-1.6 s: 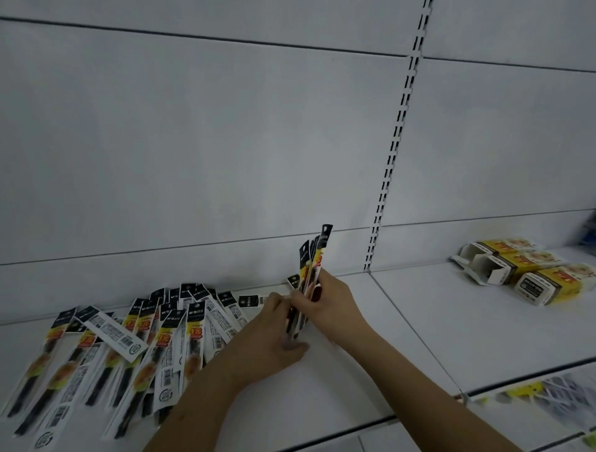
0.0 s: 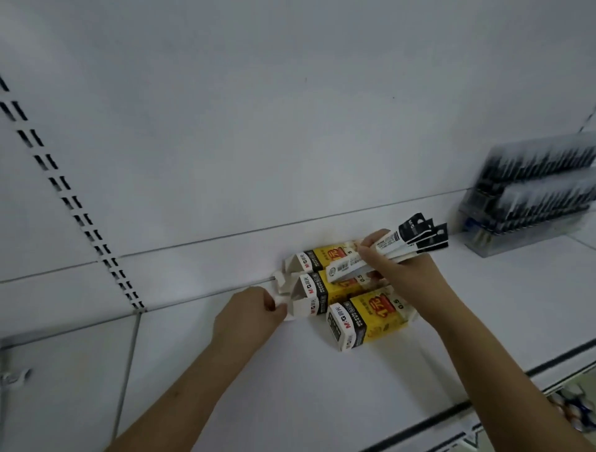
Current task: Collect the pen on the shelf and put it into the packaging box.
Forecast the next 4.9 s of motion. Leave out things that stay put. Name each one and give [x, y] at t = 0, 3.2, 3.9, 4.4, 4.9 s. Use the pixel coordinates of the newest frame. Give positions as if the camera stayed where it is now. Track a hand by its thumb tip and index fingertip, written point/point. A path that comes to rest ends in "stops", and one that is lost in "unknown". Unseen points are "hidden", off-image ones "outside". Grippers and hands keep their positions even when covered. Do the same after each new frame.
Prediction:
bunch of packaged pen refills: [386, 250] [223, 234] hidden hidden hidden
yellow packaging box: [337, 289] [229, 302] [211, 285] [270, 275] [328, 251]
left hand: [283, 302]/[272, 312] [206, 289]/[198, 252] [185, 282]/[176, 243] [202, 294]/[206, 257] [237, 308]/[234, 266]
right hand: [360, 252]/[361, 255] [184, 283]/[182, 223] [231, 313]/[217, 251] [268, 301]/[256, 257] [326, 277]/[305, 232]

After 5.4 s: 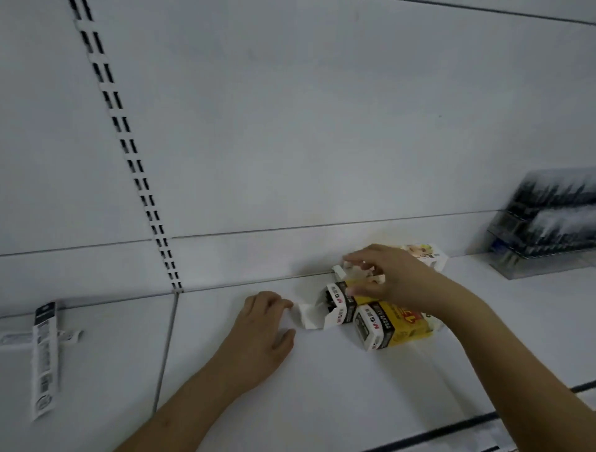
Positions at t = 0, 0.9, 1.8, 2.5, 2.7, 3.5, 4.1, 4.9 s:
bunch of packaged pen refills: hidden [3, 348] outside outside outside outside outside outside
left hand: [294, 328]/[294, 301] outside outside outside outside outside outside outside
right hand: [343, 290]/[339, 258] outside/[6, 356] outside outside outside outside outside outside

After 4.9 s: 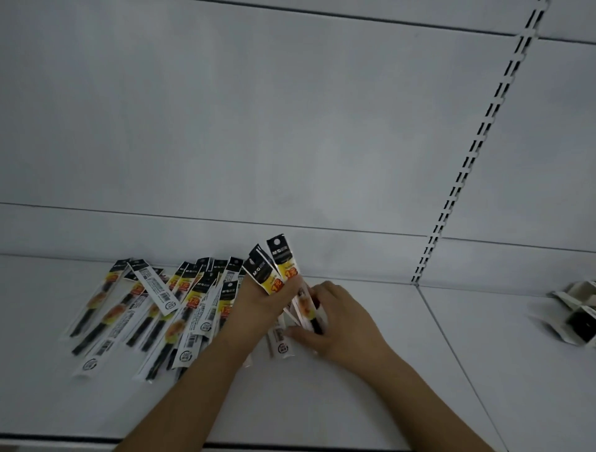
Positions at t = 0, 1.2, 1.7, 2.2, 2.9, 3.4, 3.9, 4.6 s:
yellow packaging box: [584, 322] [584, 322] [584, 322] [584, 322] outside outside outside outside
bunch of packaged pen refills: [287, 284] [294, 284] [412, 282] outside outside outside outside outside
left hand: [298, 276]/[297, 278] [304, 283]/[311, 270] [425, 277]/[440, 271] [571, 315]/[567, 303] outside outside outside outside
right hand: [283, 327]/[301, 305] [280, 327]/[294, 309] [402, 330]/[414, 330] outside outside outside outside outside

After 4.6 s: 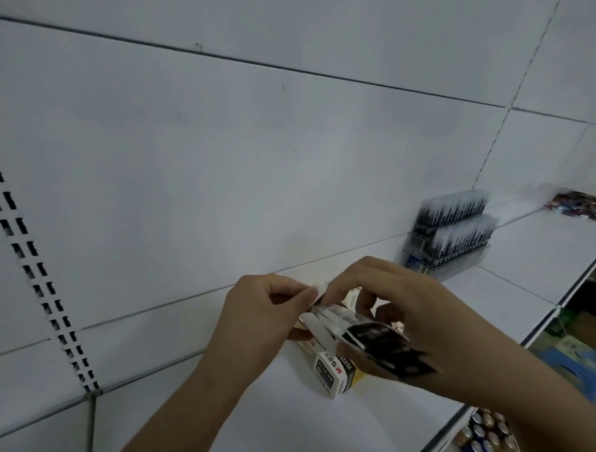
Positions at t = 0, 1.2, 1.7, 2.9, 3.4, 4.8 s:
left hand: [318, 289]/[321, 295] [316, 303]/[318, 309] [287, 292]/[298, 297] outside unknown
right hand: [336, 351]/[326, 309] [329, 306]/[316, 307] [318, 350]/[303, 294] outside outside outside

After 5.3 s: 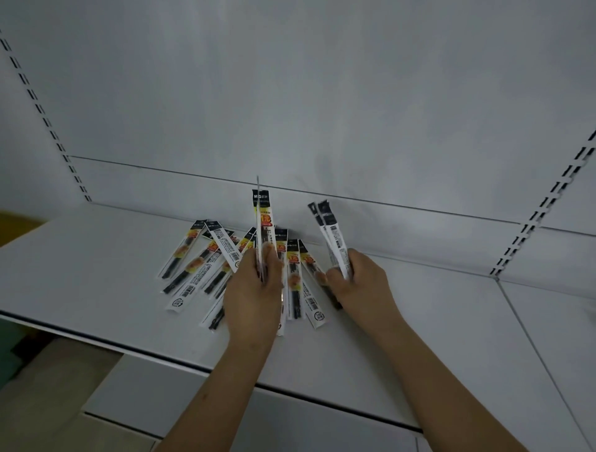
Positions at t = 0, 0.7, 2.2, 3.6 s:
bunch of packaged pen refills: [335, 244] [351, 238] [349, 249] [376, 266]
left hand: [272, 248]/[277, 267] [332, 291]/[334, 256] [364, 240]/[354, 243] [386, 289]/[384, 273]
right hand: [327, 267]/[340, 277] [328, 247]/[333, 241] [348, 303]/[353, 275] [353, 306]/[359, 296]

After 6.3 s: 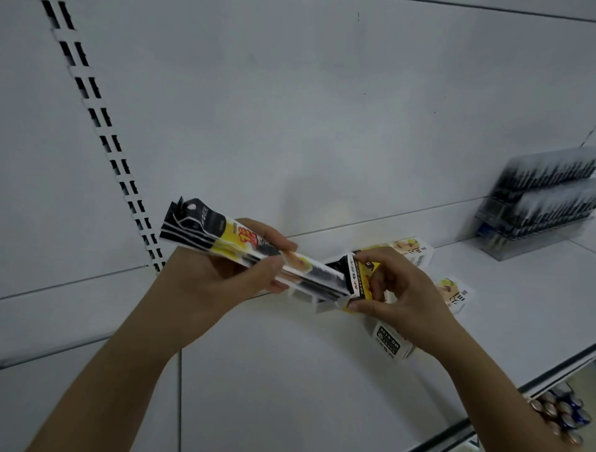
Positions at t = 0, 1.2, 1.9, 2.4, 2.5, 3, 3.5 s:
yellow packaging box: [365, 279] [348, 282] [335, 290] [331, 291] [328, 295] [316, 307] [312, 331]
bunch of packaged pen refills: [256, 253] [254, 263] [275, 272] [274, 266] [277, 273] [270, 288] [272, 313]
left hand: [293, 255]/[293, 253] [287, 269]/[289, 256] [308, 290]/[307, 271] [271, 254]/[270, 258] [269, 264]/[273, 263] [282, 286]/[283, 281] [280, 314]/[291, 304]
right hand: [344, 307]/[351, 258] [339, 301]/[341, 254] [331, 303]/[331, 258] [321, 303]/[327, 259] [313, 310]/[321, 266] [297, 317]/[308, 275] [289, 337]/[297, 294]

